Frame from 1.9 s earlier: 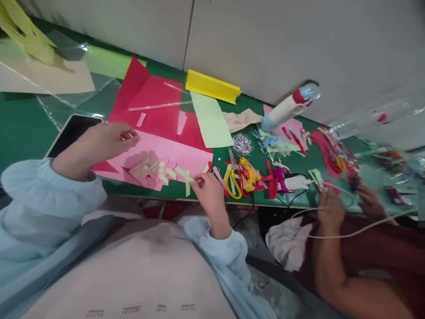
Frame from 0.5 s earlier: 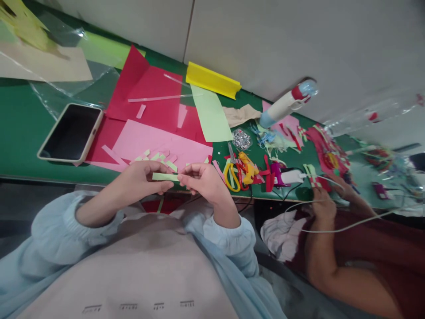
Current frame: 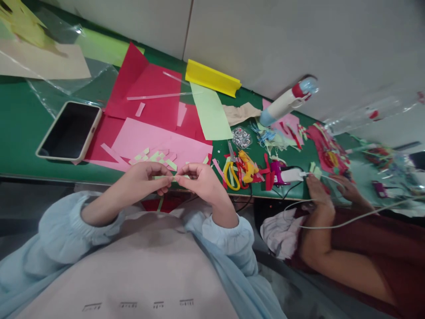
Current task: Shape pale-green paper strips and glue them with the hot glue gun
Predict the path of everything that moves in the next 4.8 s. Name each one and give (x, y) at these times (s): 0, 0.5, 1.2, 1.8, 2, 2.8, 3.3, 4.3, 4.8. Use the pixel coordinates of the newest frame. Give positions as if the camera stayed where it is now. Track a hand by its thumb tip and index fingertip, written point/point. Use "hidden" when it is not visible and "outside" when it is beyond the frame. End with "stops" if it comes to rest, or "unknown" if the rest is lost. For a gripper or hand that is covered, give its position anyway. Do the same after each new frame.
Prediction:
pale-green paper strip: (167, 178) (168, 192) (162, 184) (164, 186) (165, 187) (167, 188) (166, 184) (178, 186) (188, 187)
left hand: (175, 180)/(171, 184) (173, 190)/(166, 196) (153, 177)/(161, 189) (165, 185)/(162, 190) (166, 186)/(163, 192) (169, 185)/(167, 190) (168, 179)/(163, 186) (177, 187)/(173, 197) (188, 189)/(183, 197)
right hand: (175, 179)/(176, 178) (170, 192)/(172, 192) (170, 184)/(174, 182) (168, 185)/(170, 185) (167, 187)/(169, 186) (167, 184)/(170, 184) (171, 186)/(174, 186) (214, 167)/(213, 168) (252, 168)/(254, 176)

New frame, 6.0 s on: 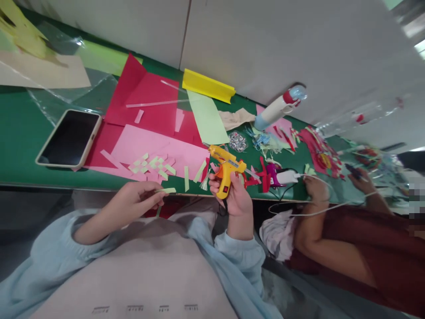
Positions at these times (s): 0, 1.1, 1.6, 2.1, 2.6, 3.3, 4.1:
pale-green paper strip: (167, 191) (138, 171) (172, 180) (176, 188) stops
yellow hot glue gun: (227, 167) (164, 173) (202, 174) (203, 193) (197, 196) (197, 199) (193, 199)
left hand: (164, 194)/(161, 202) (137, 174)/(139, 188) (169, 180)/(161, 186) (165, 188)/(166, 188) (164, 198)/(168, 192) (166, 203)/(169, 191) (167, 204)/(170, 192)
right hand: (231, 170)/(217, 172) (175, 181)/(167, 195) (210, 180)/(198, 191) (208, 199)/(196, 210) (201, 203)/(195, 216) (198, 211)/(199, 228) (195, 211)/(195, 224)

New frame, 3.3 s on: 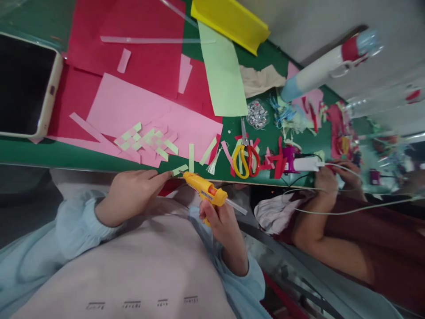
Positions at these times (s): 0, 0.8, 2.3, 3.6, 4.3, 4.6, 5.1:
right hand: (203, 200)/(203, 216) (200, 202)/(199, 213) (199, 199)/(200, 204) stops

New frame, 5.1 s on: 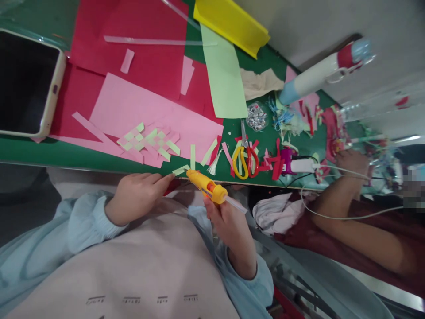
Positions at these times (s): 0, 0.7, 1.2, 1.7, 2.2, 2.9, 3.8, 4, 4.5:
yellow hot glue gun: (207, 186) (208, 185) (208, 184) (206, 188) (209, 185) (199, 189) (216, 185) (237, 184) (241, 148)
right hand: (206, 197)/(203, 203) (206, 195)/(203, 202) (205, 194)/(203, 201) (205, 198)/(203, 201) (206, 198)/(204, 203) (197, 201)/(200, 207) (218, 189)/(210, 202) (240, 190)/(222, 194) (240, 160)/(243, 152)

